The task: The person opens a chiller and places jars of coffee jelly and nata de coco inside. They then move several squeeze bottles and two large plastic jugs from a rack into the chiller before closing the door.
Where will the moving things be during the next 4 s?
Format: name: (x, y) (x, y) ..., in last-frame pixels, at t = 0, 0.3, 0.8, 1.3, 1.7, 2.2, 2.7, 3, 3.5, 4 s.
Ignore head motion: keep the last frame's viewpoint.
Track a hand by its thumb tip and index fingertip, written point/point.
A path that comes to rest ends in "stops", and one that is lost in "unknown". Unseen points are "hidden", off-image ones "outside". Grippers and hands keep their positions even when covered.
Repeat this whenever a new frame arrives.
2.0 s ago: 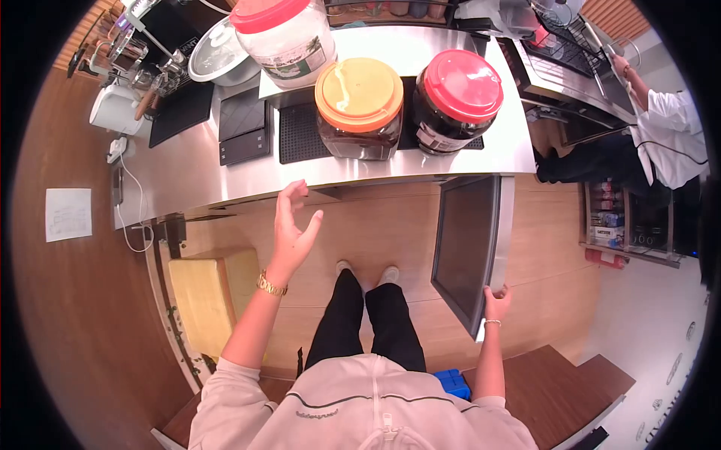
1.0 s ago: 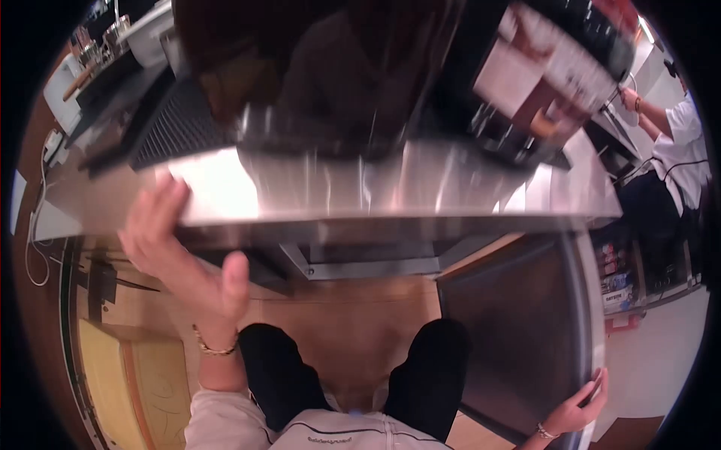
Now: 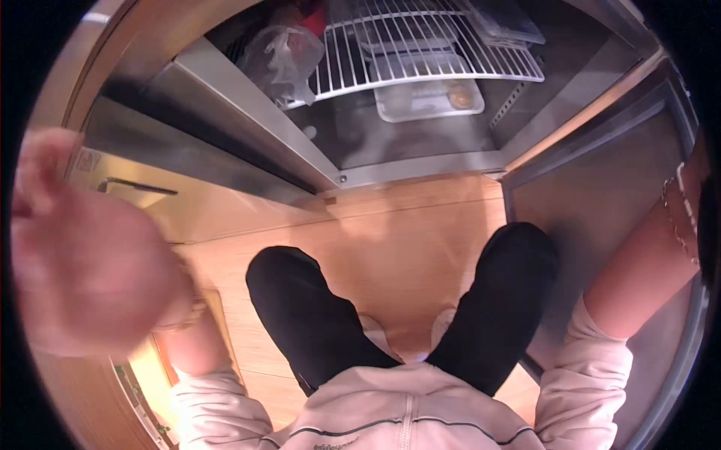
clear plastic bag with red contents: (284, 54) (306, 21) (303, 8) (385, 10) (459, 24) (515, 26) hidden hidden hidden hidden

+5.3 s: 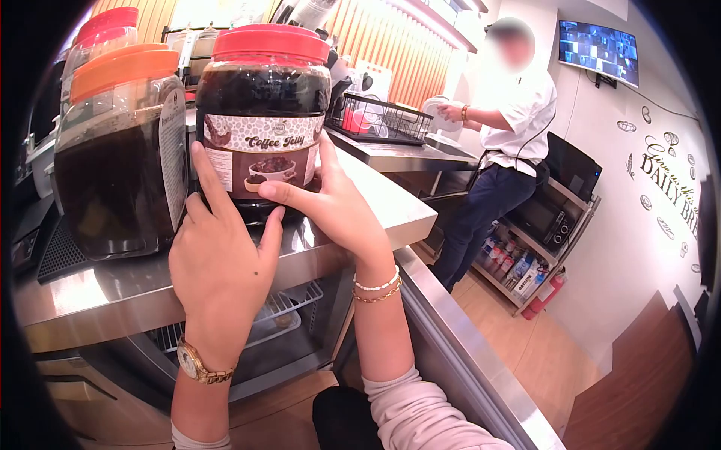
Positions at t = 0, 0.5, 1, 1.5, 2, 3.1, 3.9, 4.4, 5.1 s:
red-lidded coffee jelly jar: (266, 121) (261, 121) (263, 121) (265, 121) (261, 119) (401, 363) (250, 350) (248, 350) (226, 346)

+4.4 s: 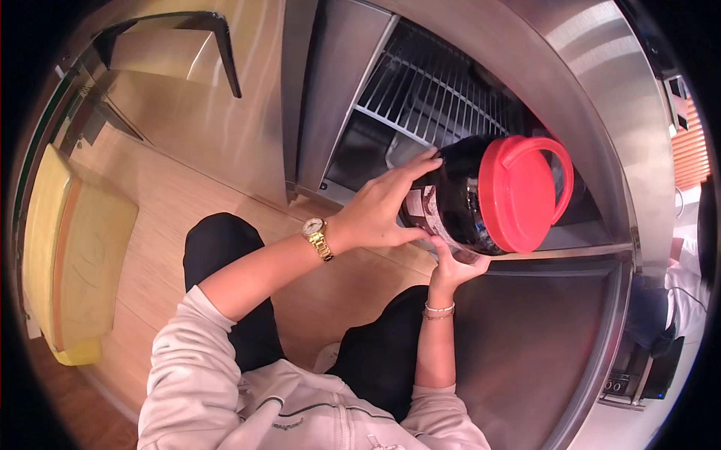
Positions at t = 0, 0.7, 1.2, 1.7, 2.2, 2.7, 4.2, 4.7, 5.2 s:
red-lidded coffee jelly jar: (484, 197) (470, 170) (480, 137) (453, 101) (389, 28) (368, 26) hidden hidden hidden
left hand: (429, 238)/(437, 159) (433, 228)/(421, 134) (453, 186)/(438, 98) (456, 154)/(467, 109) (331, 58)/(345, 15) (313, 59)/(341, 26) (473, 226)/(571, 226) unknown
right hand: (433, 234)/(480, 220) (437, 213)/(482, 191) (458, 171)/(493, 152) (444, 103)/(500, 99) (381, 26)/(433, 25) (377, 13)/(411, 19) unknown

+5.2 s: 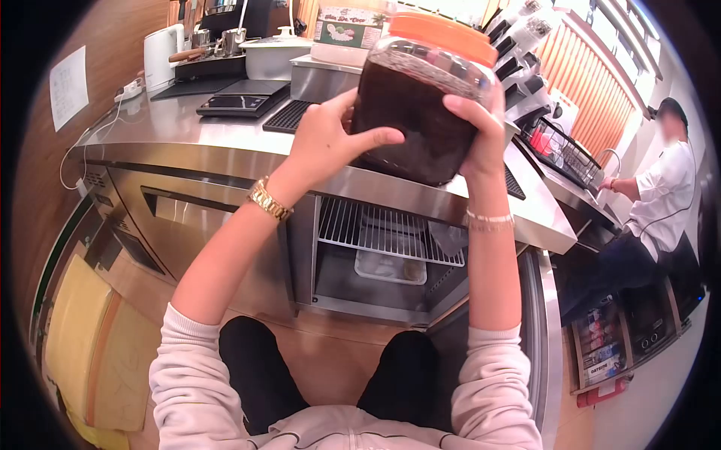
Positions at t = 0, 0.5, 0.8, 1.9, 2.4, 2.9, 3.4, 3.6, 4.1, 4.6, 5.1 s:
orange-lidded jar of dark liquid: (422, 101) (471, 230) (454, 285) (355, 216) (334, 193) (332, 185) (327, 183) (324, 185) hidden hidden hidden
red-lidded nata de coco jar: (347, 30) (347, 30) (347, 30) (347, 30) (347, 30) (347, 30) (347, 30) (347, 30) (347, 30) (347, 30) (356, 12)
left hand: (402, 140)/(380, 105) (407, 317)/(410, 204) (329, 162)/(321, 126) (252, 147)/(263, 134) (258, 144)/(268, 132) (280, 140)/(284, 132) (300, 148)/(290, 150) (302, 151)/(290, 151) (318, 168)/(303, 142) (325, 75)/(301, 66) (353, 51)/(324, 29)
right hand: (447, 101)/(472, 60) (502, 302)/(529, 231) (459, 332)/(490, 284) (357, 219)/(385, 187) (350, 187)/(360, 167) (342, 172)/(353, 158) (336, 166)/(350, 156) (318, 173)/(322, 157) (340, 208)/(341, 199) (353, 11)/outside (349, 33)/(362, 31)

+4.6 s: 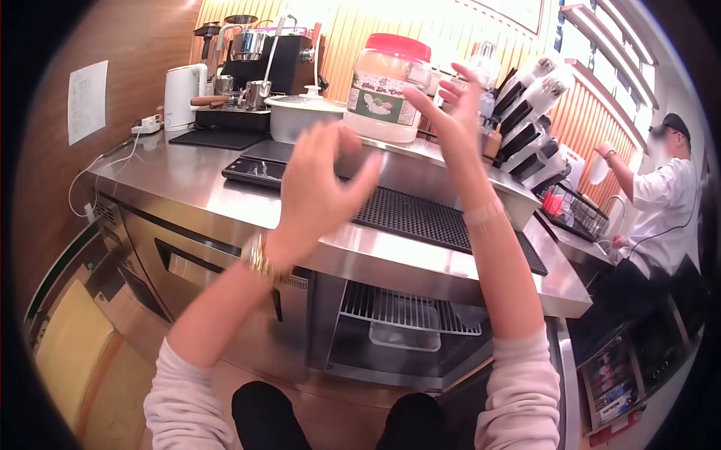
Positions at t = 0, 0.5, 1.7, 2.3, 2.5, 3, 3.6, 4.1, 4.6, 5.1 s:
red-lidded nata de coco jar: (388, 89) (389, 82) (278, 366) (392, 351) (406, 332) (406, 314) (392, 302) (393, 280) (394, 258) hidden
left hand: (376, 164)/(350, 149) (389, 126)/(357, 97) (284, 397)/(258, 352) (374, 387)/(372, 348) (388, 366)/(386, 320) (397, 351)/(397, 306) (395, 295)/(388, 278) (393, 297)/(390, 285) (393, 293)/(382, 272) (398, 297)/(394, 286)
right hand: (406, 91)/(453, 71) (385, 105)/(395, 101) outside/(427, 343) (387, 390)/(442, 346) (396, 367)/(449, 332) (399, 339)/(448, 309) (401, 292)/(409, 287) (397, 295)/(403, 287) (400, 283)/(409, 268) (399, 291)/(404, 280)

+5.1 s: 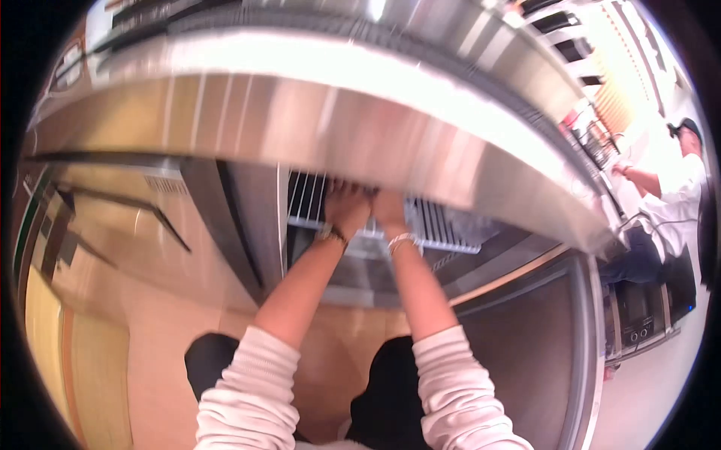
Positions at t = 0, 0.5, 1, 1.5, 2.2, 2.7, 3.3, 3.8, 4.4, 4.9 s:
bunch of three sauce squeeze bottles: (495, 3) (495, 3) (495, 3) (495, 3) (495, 3) (497, 2) (495, 1) outside outside (557, 18)
left hand: (373, 194)/(366, 178) (367, 193)/(361, 185) (362, 197)/(355, 185) (401, 353)/(428, 340) outside outside outside outside outside outside
right hand: (373, 186)/(381, 171) (365, 181)/(372, 175) (377, 197)/(382, 189) (441, 316)/(440, 306) outside (502, 15)/(518, 14) (501, 12)/(504, 2) outside (611, 9)/outside (593, 36)/(555, 3)

